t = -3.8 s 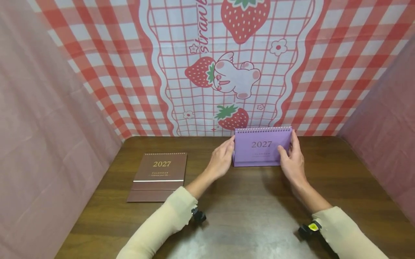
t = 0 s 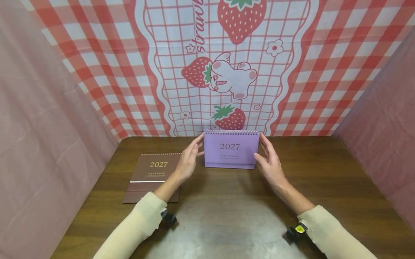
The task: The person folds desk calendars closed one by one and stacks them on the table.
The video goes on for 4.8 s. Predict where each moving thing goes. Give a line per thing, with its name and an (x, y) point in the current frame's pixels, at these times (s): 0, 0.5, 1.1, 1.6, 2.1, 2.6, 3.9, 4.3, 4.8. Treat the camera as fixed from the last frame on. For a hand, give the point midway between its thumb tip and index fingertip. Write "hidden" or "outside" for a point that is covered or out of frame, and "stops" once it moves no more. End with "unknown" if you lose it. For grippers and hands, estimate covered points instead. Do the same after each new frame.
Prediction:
purple 2027 desk calendar: (231, 150) (231, 150) (231, 152) (232, 152) (231, 153) (232, 156) (230, 172) (230, 175) (231, 176)
left hand: (204, 137) (204, 138) (204, 138) (204, 137) (204, 134) (203, 134) (206, 147) (206, 149) (209, 153)
right hand: (260, 143) (260, 143) (260, 143) (262, 143) (263, 141) (263, 142) (258, 154) (255, 158) (252, 158)

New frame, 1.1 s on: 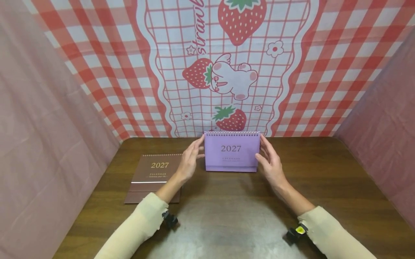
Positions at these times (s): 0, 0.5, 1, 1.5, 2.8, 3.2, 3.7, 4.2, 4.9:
purple 2027 desk calendar: (231, 153) (232, 153) (232, 154) (232, 156) (231, 173) (231, 176) stops
left hand: (205, 139) (205, 138) (205, 134) (204, 135) (206, 148) (207, 150) (210, 153) (212, 155) (232, 169)
right hand: (261, 144) (263, 144) (264, 142) (263, 143) (259, 155) (256, 158) (253, 159) (253, 158) (237, 165)

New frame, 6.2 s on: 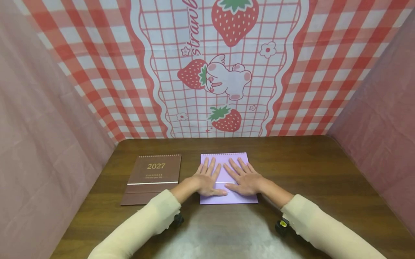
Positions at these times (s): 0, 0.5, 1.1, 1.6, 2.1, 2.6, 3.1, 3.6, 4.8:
left hand: (228, 177) (221, 180) (223, 174) (217, 174) (223, 174) (216, 175) (212, 165) (206, 160) (206, 159)
right hand: (228, 173) (234, 172) (226, 176) (231, 175) (226, 178) (235, 176) (244, 163) (250, 161) (245, 167)

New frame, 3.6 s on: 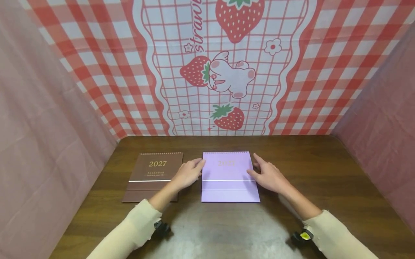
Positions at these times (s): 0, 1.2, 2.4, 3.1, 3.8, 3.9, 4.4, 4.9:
purple 2027 desk calendar: (229, 176) (228, 172) (215, 171) (194, 172) (171, 173) (167, 173) (155, 174) (152, 175)
left hand: (208, 158) (208, 158) (201, 166) (181, 165) (159, 163) (156, 163) (144, 163) (141, 164)
right hand: (253, 161) (247, 166) (235, 169) (214, 168) (192, 170) (189, 170) (175, 173) (171, 175)

